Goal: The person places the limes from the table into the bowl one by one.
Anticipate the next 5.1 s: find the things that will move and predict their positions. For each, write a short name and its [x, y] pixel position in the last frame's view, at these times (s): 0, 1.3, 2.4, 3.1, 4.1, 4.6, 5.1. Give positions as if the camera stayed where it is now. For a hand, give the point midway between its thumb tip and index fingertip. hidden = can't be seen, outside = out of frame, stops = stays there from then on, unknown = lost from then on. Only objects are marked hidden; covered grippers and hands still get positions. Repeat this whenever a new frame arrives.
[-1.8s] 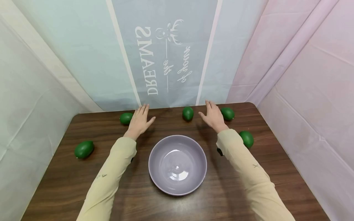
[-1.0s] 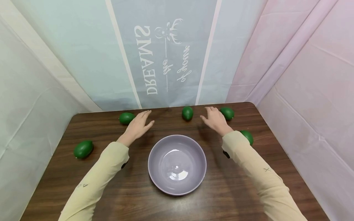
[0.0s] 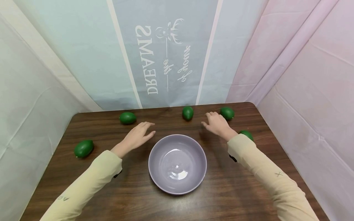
left hand: [156, 128] [158, 142] [158, 144] [157, 146] unknown
right hand: [208, 119] [213, 126] [224, 125] [233, 125] [242, 129] [244, 130] [246, 132]

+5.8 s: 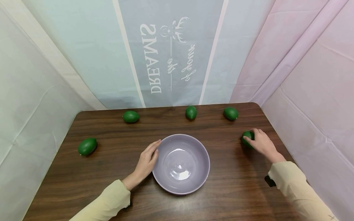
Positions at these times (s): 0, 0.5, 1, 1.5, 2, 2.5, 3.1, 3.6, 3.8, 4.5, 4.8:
green lime: [248, 139] [248, 138] [247, 138] [247, 138] [249, 136] [248, 135] [247, 131] [245, 130] [244, 129] [240, 129] [238, 128]
right hand: [252, 134] [251, 134] [250, 135] [250, 135] [251, 135] [251, 133] [249, 129] [247, 128] [246, 127] [242, 126] [239, 126]

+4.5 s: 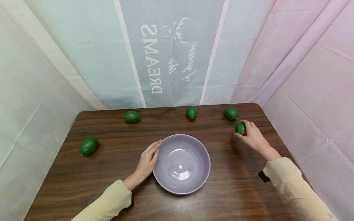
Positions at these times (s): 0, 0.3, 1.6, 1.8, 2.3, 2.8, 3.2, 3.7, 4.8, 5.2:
green lime: [241, 129] [238, 128] [232, 129] [230, 129] [227, 129] [224, 130] [222, 131] [218, 132] [210, 136] [207, 136]
right hand: [243, 127] [240, 126] [232, 126] [231, 126] [227, 127] [224, 128] [221, 130] [218, 131] [209, 135] [205, 136]

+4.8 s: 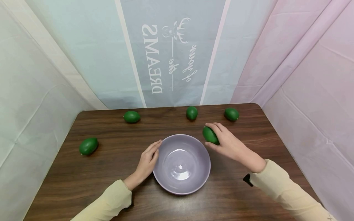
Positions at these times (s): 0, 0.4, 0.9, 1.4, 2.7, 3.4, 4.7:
green lime: [211, 136] [207, 137] [203, 138] [199, 141] [192, 148] [190, 153] [186, 162]
right hand: [209, 135] [206, 136] [201, 138] [197, 142] [190, 148] [188, 154] [187, 165]

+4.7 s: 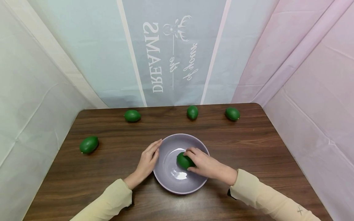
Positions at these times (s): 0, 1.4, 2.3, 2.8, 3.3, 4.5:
right hand: [188, 164] [189, 157] [196, 147] [200, 143] [204, 140] [213, 135]

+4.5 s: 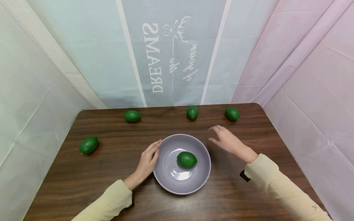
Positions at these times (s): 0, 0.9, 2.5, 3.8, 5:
right hand: [213, 135] [220, 129] [233, 120] [238, 111] [239, 110]

